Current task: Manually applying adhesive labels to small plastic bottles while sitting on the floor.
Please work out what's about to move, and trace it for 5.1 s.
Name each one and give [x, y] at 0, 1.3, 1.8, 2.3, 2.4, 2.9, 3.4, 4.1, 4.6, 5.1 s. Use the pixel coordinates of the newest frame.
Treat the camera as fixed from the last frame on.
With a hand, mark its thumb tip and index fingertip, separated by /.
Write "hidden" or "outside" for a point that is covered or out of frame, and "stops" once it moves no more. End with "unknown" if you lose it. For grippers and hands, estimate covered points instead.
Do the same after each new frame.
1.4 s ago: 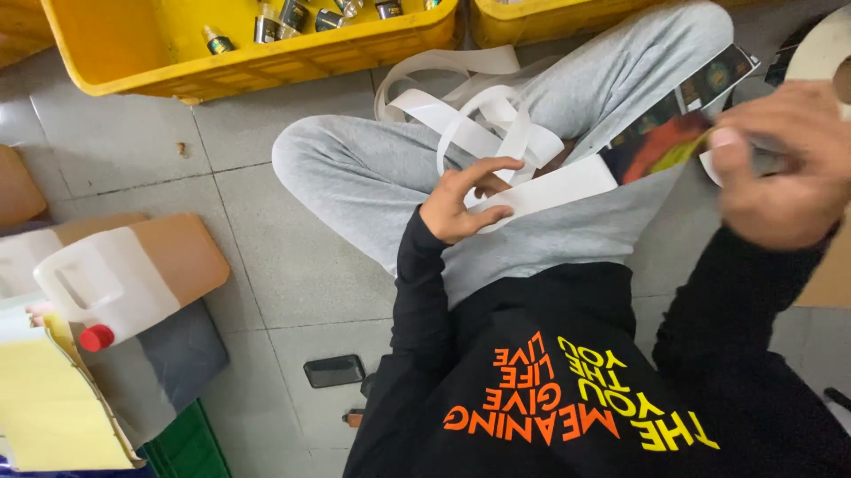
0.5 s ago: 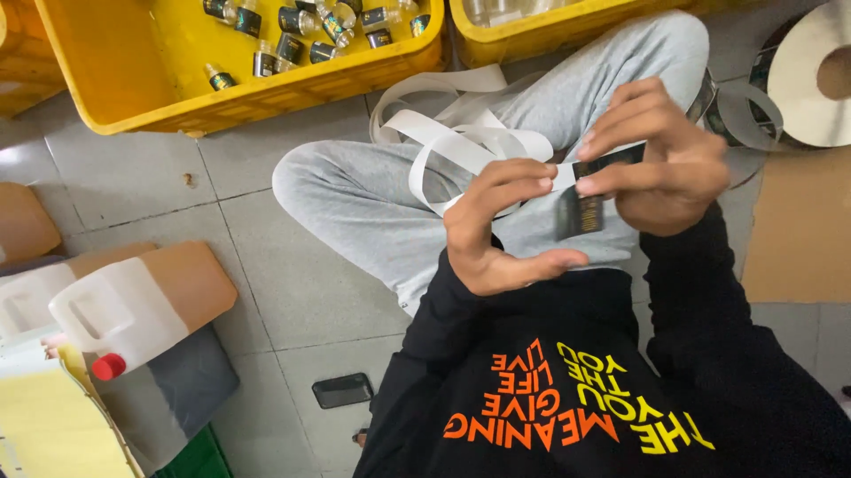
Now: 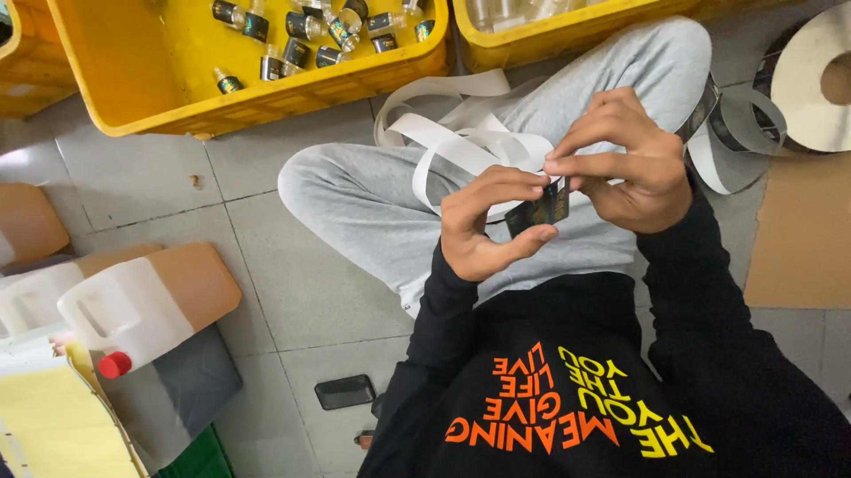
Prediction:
black printed adhesive label: [537, 210] [479, 212] [443, 219] [468, 230] [478, 223] [479, 221] [515, 202] [526, 204] stops
small clear plastic bottle: hidden hidden hidden [562, 124] [546, 137] [544, 164] [567, 176] [567, 200] stops
left hand: [554, 236]/[538, 195] [455, 225]/[471, 191] [420, 238]/[433, 196] [455, 251]/[448, 204] [468, 244]/[457, 199] [474, 250]/[462, 198] [526, 228]/[507, 203] [535, 230]/[526, 206] stops
right hand: [550, 180]/[549, 173] outside outside [569, 176]/[621, 72] [558, 193]/[604, 78] [555, 215]/[552, 106] [601, 232]/[569, 124] [575, 258]/[579, 153] [575, 262]/[576, 156] [575, 263]/[577, 161]

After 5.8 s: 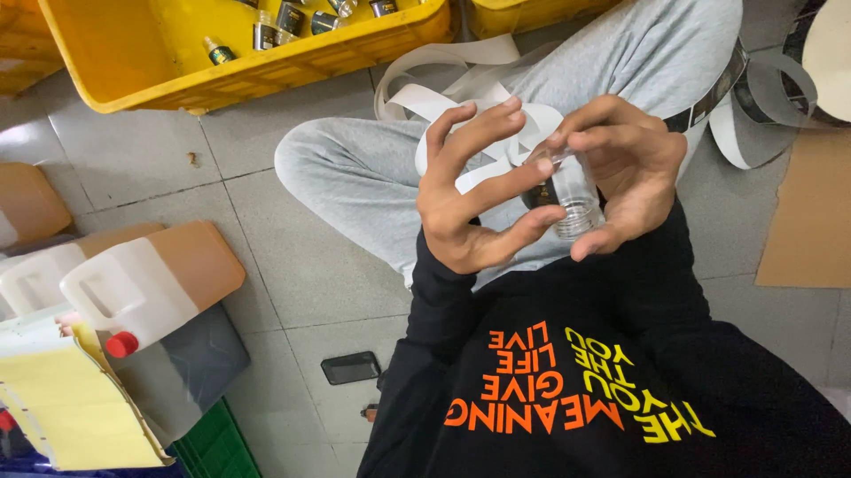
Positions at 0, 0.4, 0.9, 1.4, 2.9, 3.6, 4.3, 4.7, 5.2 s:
black printed adhesive label: [540, 194] [547, 194] [543, 169] [552, 184] [553, 211] hidden hidden hidden [538, 190]
small clear plastic bottle: [568, 194] [568, 197] [569, 149] [557, 164] [553, 182] [543, 217] [548, 215] [532, 204] [528, 200]
left hand: [567, 216]/[547, 170] [559, 220]/[540, 169] [524, 187]/[518, 156] [509, 167]/[499, 169] [528, 215]/[514, 199] [522, 232]/[477, 163] [530, 239]/[526, 189] [538, 254]/[526, 172] [523, 234]/[518, 189]
right hand: [575, 254]/[578, 146] [586, 248]/[581, 139] [602, 190]/[590, 95] [583, 199]/[582, 123] [560, 222]/[563, 152] [564, 255]/[547, 193] [561, 240]/[550, 176] [541, 231]/[557, 182] [521, 224]/[550, 175]

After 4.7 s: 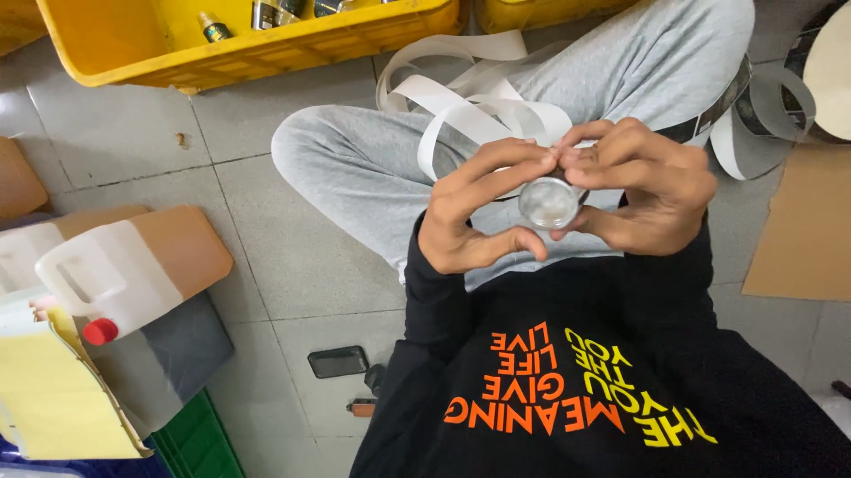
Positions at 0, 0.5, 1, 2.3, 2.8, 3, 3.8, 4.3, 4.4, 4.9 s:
long white backing strip with black labels: [503, 119] [503, 119] [503, 119] [503, 119] [570, 163] [571, 161] [553, 159] [556, 164] [555, 167] [549, 173]
left hand: [553, 255]/[548, 169] [538, 233]/[538, 186] [539, 228]/[542, 180] outside [570, 178]/[564, 124] [573, 176]/[567, 141] [556, 165]/[561, 149] [564, 180]/[574, 155] [567, 182]/[577, 157] [560, 184]/[569, 167]
right hand: [554, 230]/[577, 182] [535, 223]/[570, 174] [541, 235]/[567, 181] [573, 196]/[597, 118] [606, 160]/[603, 128] [603, 161]/[594, 141] [575, 167]/[600, 137] [577, 169]/[592, 138] [576, 171]/[590, 139] [574, 182]/[580, 154]

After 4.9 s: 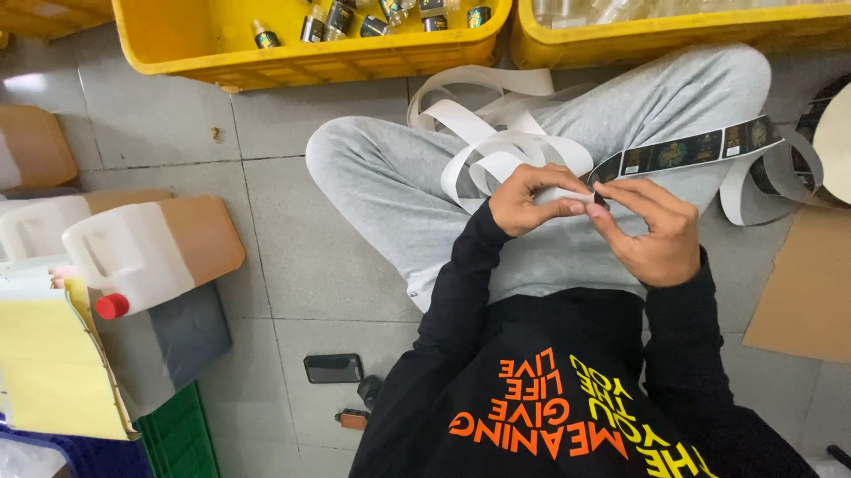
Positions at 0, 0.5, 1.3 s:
left hand: [578, 211]/[587, 196] [577, 213]/[584, 202] [566, 216]/[570, 208]

